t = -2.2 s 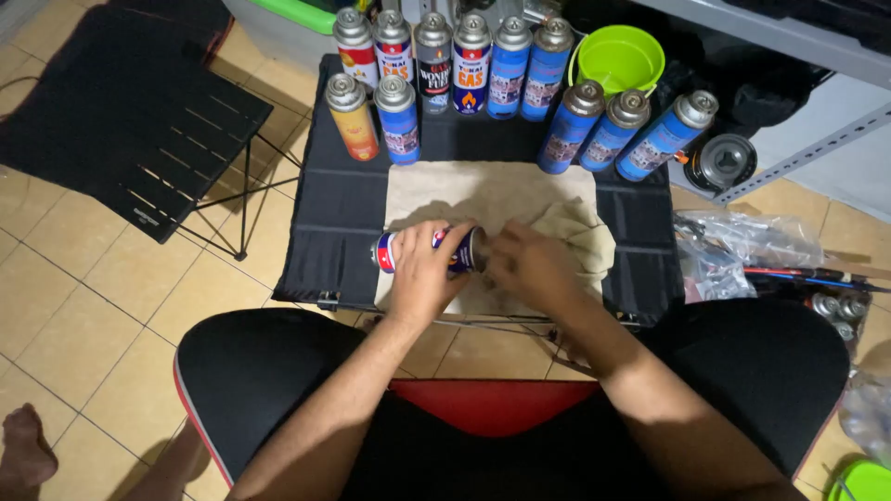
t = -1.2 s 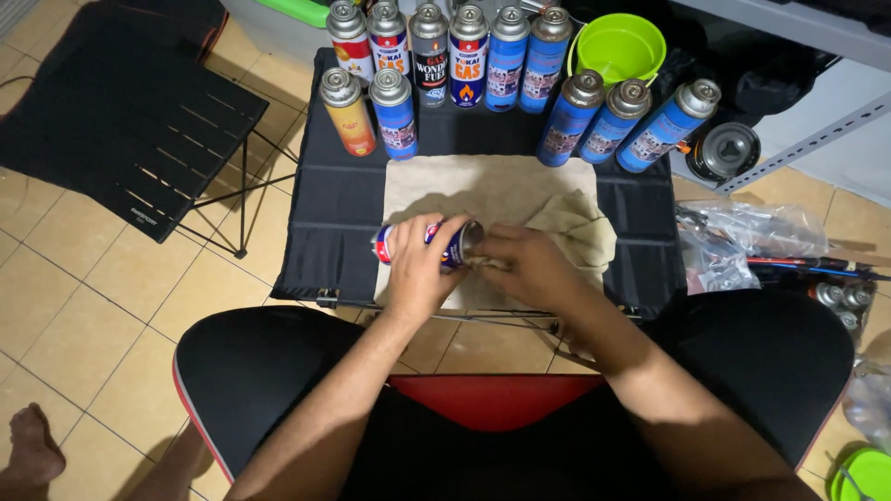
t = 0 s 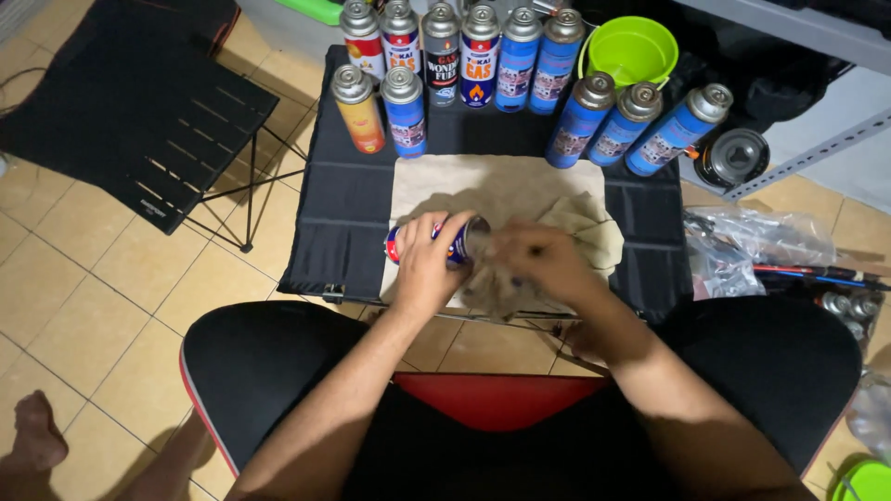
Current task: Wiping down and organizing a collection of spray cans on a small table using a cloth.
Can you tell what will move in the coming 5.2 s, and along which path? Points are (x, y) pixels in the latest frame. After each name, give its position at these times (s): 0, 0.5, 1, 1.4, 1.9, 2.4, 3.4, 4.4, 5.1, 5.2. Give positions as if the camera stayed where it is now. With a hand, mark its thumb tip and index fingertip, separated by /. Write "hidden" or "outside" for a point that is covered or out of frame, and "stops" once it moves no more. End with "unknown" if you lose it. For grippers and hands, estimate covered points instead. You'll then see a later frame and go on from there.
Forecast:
white and navy gas can: (437, 242) (447, 235) (451, 253) (449, 253) (452, 256) (461, 240) (452, 238) (446, 250) (449, 245) (448, 234)
frayed stained brownish rag: (498, 278) (547, 206) (481, 230) (503, 251) (503, 250) (509, 265) (522, 254) (497, 247) (508, 247) (516, 253)
left hand: (468, 267)/(468, 217) (464, 254)/(444, 204) (476, 273)/(466, 224) (490, 290)/(487, 245) (484, 286)/(475, 224) (477, 271)/(467, 207) (469, 261)/(452, 204) (476, 277)/(473, 217) (478, 276)/(474, 217) (467, 248)/(447, 194)
right hand: (490, 257)/(496, 264) (578, 195)/(574, 176) (496, 254)/(487, 246) (487, 282)/(488, 215) (482, 241)/(512, 240) (507, 233)/(505, 232) (540, 221)/(551, 208) (487, 261)/(486, 224) (503, 239)/(503, 210) (522, 234)/(516, 212)

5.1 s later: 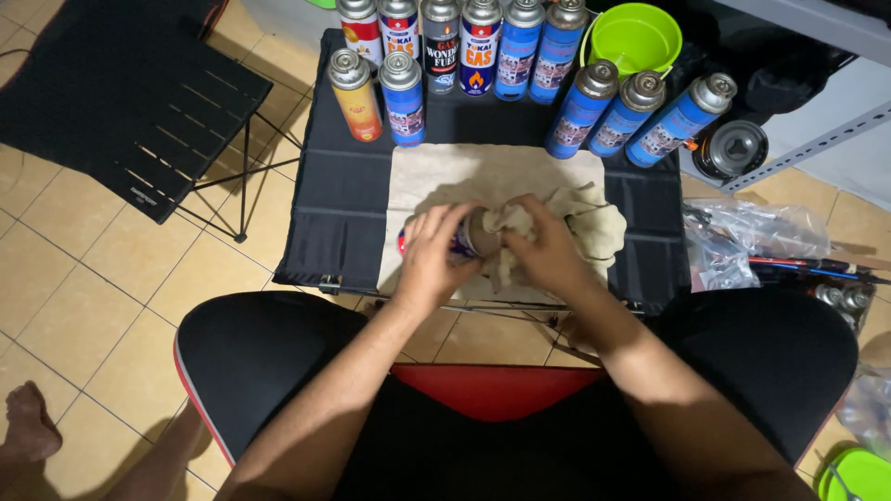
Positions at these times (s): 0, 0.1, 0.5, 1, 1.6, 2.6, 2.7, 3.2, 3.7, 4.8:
white and navy gas can: (448, 235) (447, 223) (437, 221) (455, 224) (451, 224) (452, 205) (443, 215) (465, 244) (475, 242) (478, 271)
frayed stained brownish rag: (508, 237) (516, 243) (507, 232) (481, 251) (473, 252) (479, 250) (483, 248) (492, 238) (538, 208) (532, 217)
left hand: (478, 266)/(474, 206) (467, 238)/(447, 183) (438, 207)/(403, 184) (459, 221)/(438, 194) (420, 202)/(416, 202) (459, 212)/(448, 198) (447, 213)/(441, 201) (449, 213)/(460, 217) (494, 267)/(472, 216) (497, 279)/(496, 256)
right hand: (503, 229)/(504, 199) (522, 224)/(517, 202) (487, 246)/(487, 206) (459, 284)/(471, 206) (471, 270)/(476, 211) (460, 255)/(476, 207) (466, 239)/(479, 215) (470, 264)/(479, 195) (505, 203)/(529, 194) (502, 241)/(523, 197)

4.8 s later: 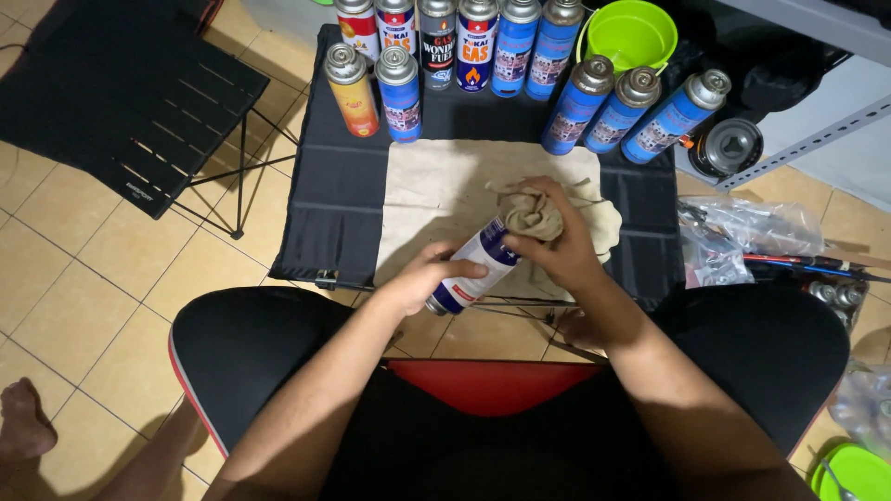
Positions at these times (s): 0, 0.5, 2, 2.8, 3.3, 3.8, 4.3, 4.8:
white and navy gas can: (475, 267) (464, 241) (470, 240) (461, 239) (465, 240) (463, 233) (469, 256) (485, 236)
frayed stained brownish rag: (529, 213) (517, 211) (534, 201) (523, 227) (536, 217) (560, 235) (485, 241) (538, 256)
left hand: (493, 275)/(493, 252) (485, 266)/(466, 216) (482, 272)/(468, 218) (467, 268)/(463, 214) (468, 269)/(464, 214) (463, 259)/(464, 211) (470, 273)/(464, 233) (471, 251)/(493, 224)
right hand: (499, 237)/(520, 193) (492, 229)/(516, 213) (522, 203)/(533, 182) (527, 232)/(512, 214) (516, 220)/(525, 200) (545, 203)/(535, 197) (496, 273)/(496, 226) (540, 215)/(507, 227)

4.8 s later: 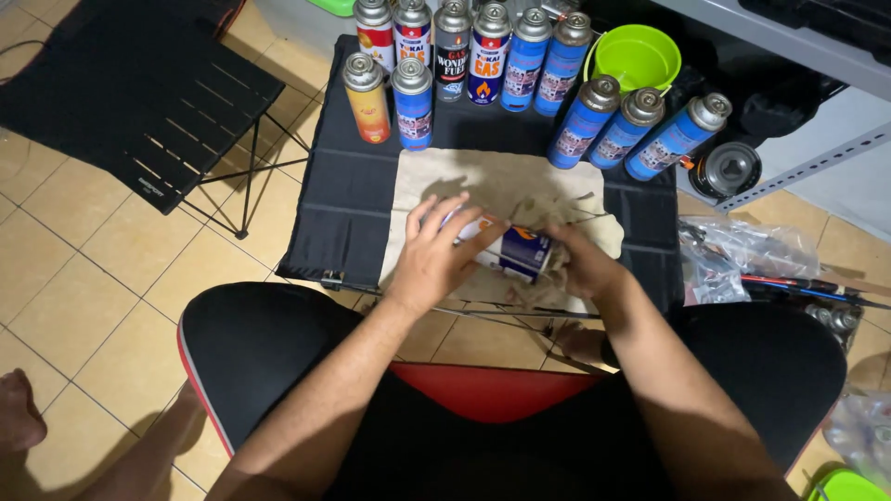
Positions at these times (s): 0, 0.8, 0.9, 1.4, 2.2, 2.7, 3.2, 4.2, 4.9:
white and navy gas can: (490, 242) (457, 233) (465, 237) (455, 235) (484, 272) (424, 222) (443, 207) stops
frayed stained brownish rag: (542, 264) (469, 250) (465, 247) (471, 258) (490, 229) (470, 246) (494, 235) (487, 235) (448, 253)
left hand: (477, 256)/(500, 230) (466, 219)/(449, 213) (462, 217)/(451, 213) (464, 225)/(453, 203) (479, 212)/(485, 206) (380, 177)/(420, 177) (429, 189)/(452, 191) (439, 195)/(447, 207) (429, 177)/(426, 187)
right hand: (545, 224)/(512, 235) (463, 284)/(472, 215) (462, 282)/(473, 210) (460, 282)/(473, 214) (470, 242)/(502, 179) (438, 292)/(463, 211) (454, 243)/(478, 204) (488, 242)/(487, 218) (459, 267)/(447, 239)

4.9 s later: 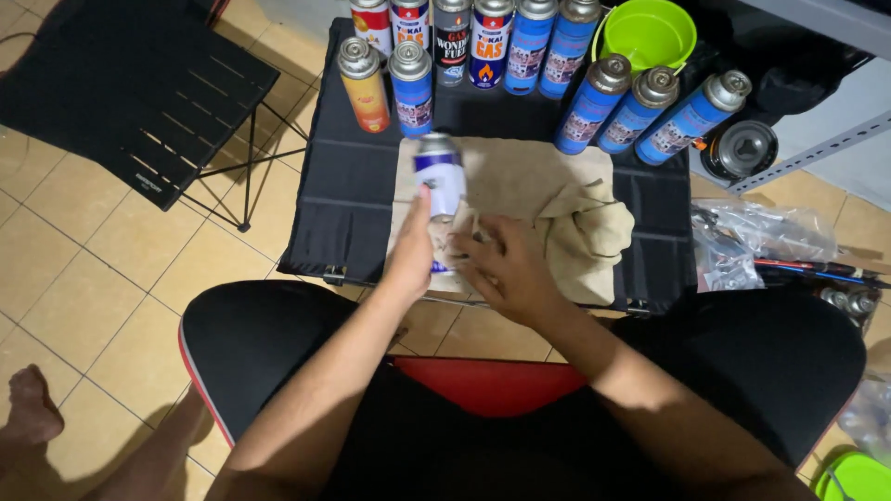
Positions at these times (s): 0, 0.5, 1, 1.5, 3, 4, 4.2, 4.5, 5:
white and navy gas can: (440, 199) (447, 206) (463, 229) (448, 202) (465, 221) (442, 190) (449, 201) (476, 225) (455, 204)
frayed stained brownish rag: (451, 250) (470, 238) (490, 225) (451, 277) hidden (500, 188) stops
pale khaki cloth: (588, 225) (588, 225) (588, 225) (588, 225) (515, 197) (448, 255) (516, 245) (510, 174) (455, 228)
left hand: (429, 171)/(427, 180) (437, 190)/(462, 196) (458, 207)/(464, 214) (435, 185)/(440, 179) (458, 210)/(465, 195) (429, 189)/(435, 179) (449, 196)/(445, 178) (460, 208)/(475, 194) (436, 198)/(433, 174)
right hand: (463, 264)/(449, 236) (481, 260)/(472, 227) (499, 244)/(497, 212) (462, 302)/(451, 277) (529, 220)/(563, 140) (480, 281)/(451, 253) (541, 222)/(527, 206) (500, 215)/(517, 160) (473, 259)/(454, 243)

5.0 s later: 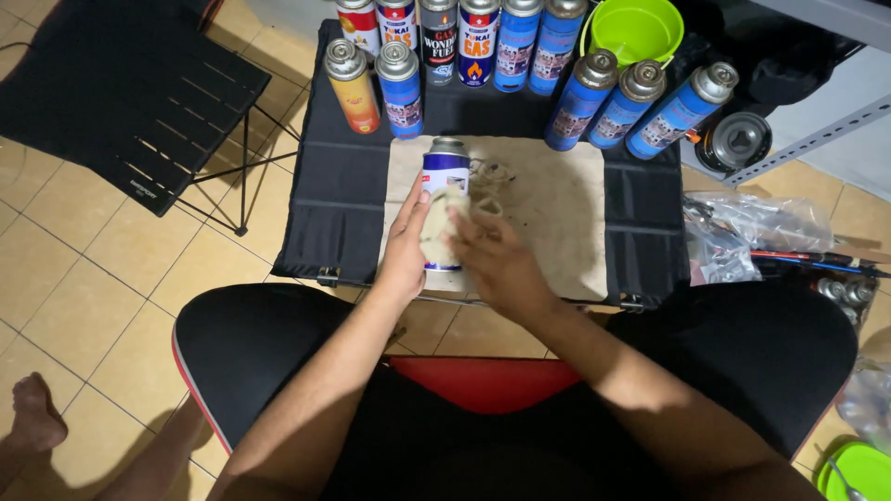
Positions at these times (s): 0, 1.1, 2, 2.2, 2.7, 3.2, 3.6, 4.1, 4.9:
white and navy gas can: (445, 203) (444, 212) (464, 232) (452, 229) (439, 207) (461, 234) (420, 204) (459, 222) (409, 183)
pale khaki cloth: (445, 227) (455, 202) (486, 173) (480, 189) (455, 296) (479, 195) (429, 275) (477, 190) (511, 220)
left hand: (425, 197)/(423, 174) (431, 189)/(435, 177) (448, 203)/(477, 213) (440, 200)/(453, 198) (440, 189)/(440, 179) (445, 198)/(459, 198) (411, 182)/(416, 182) (450, 194)/(452, 183) (394, 166)/(392, 162)
right hand: (464, 258)/(445, 242) (474, 238)/(455, 214) (497, 202)/(496, 166) (486, 215)/(480, 189) (468, 297)/(448, 301) (476, 220)/(483, 182) (453, 291)/(433, 290) (476, 222)/(478, 181) (520, 218)/(513, 194)

